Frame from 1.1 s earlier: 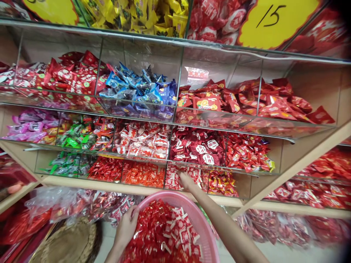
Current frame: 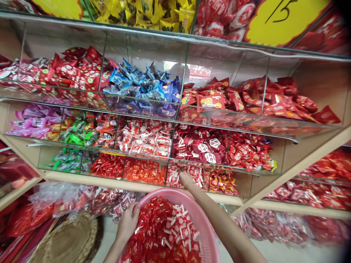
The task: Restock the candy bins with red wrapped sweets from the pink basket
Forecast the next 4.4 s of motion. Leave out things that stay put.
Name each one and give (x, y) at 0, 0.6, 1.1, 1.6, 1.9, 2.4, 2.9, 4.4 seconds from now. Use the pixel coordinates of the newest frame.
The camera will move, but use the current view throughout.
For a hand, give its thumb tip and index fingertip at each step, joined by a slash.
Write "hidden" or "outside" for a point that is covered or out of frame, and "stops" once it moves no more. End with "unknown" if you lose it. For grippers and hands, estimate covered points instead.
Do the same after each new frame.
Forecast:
pink basket of red sweets: (167, 229) (168, 235) (168, 237) (168, 239) (168, 239) (168, 239) (168, 235) (168, 230)
handful of red-and-white sweets: hidden hidden hidden hidden (174, 219) (169, 220) (179, 178) (181, 177)
right hand: (184, 179)/(179, 177) (184, 172)/(183, 169) (188, 221)/(186, 218) (185, 219)/(181, 211) (179, 221)/(173, 214) (169, 235)/(166, 213) (177, 182)/(178, 181) (179, 178)/(180, 175)

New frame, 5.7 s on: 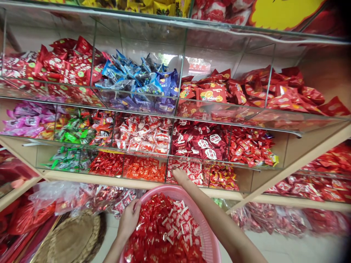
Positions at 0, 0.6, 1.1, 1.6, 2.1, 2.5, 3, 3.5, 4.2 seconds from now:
pink basket of red sweets: (168, 228) (169, 235) (169, 235) (169, 235) (169, 235) (169, 234) (168, 229) (169, 227) (169, 226)
handful of red-and-white sweets: hidden hidden hidden (177, 220) (177, 212) (177, 207) (184, 175) (182, 174) (180, 173)
right hand: (173, 178)/(173, 175) (178, 196)/(183, 197) (185, 240)/(181, 231) (178, 229)/(176, 221) unknown

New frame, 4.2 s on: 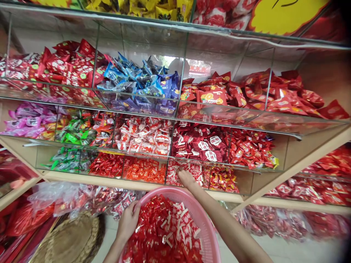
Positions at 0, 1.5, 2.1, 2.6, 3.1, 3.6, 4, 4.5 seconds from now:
handful of red-and-white sweets: hidden hidden hidden hidden hidden (176, 206) (180, 206) (186, 213)
right hand: (179, 180)/(177, 174) (184, 180)/(183, 177) (181, 179)/(182, 176) (179, 205)/(184, 202) unknown

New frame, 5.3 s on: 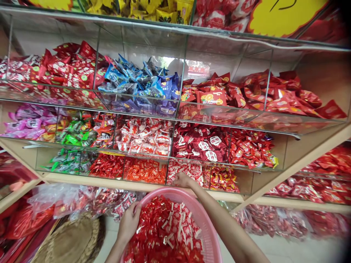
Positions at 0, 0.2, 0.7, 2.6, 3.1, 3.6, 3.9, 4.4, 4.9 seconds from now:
pink basket of red sweets: (169, 229) (169, 228) (170, 228) (170, 226) (170, 227) (171, 228) (169, 232) (170, 237) (170, 241)

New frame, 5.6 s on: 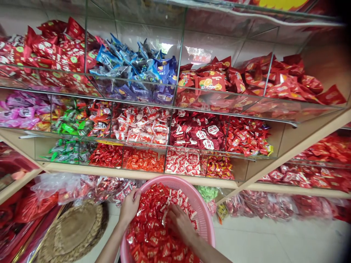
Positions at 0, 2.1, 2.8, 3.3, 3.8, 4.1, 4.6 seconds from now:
pink basket of red sweets: (167, 221) (169, 209) (169, 210) (168, 209) (169, 208) stops
handful of red-and-white sweets: (168, 216) (182, 159) hidden hidden hidden hidden hidden
right hand: (171, 221)/(166, 217) (177, 155)/(180, 152) (176, 167)/(176, 158) (179, 169)/(178, 155) (182, 165)/(185, 162) (184, 167)/(184, 161) (181, 161)/(178, 158)

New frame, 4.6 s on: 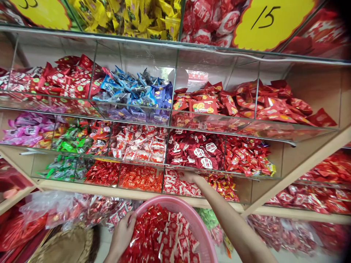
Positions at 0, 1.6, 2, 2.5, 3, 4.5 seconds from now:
pink basket of red sweets: (167, 235) (166, 236) (166, 237) (165, 242) (164, 245) (165, 241)
right hand: (180, 179)/(177, 176) (177, 189)/(174, 181) (176, 190)/(175, 183) (172, 190)/(174, 185) (173, 228)/(175, 218) (174, 193)/(176, 197)

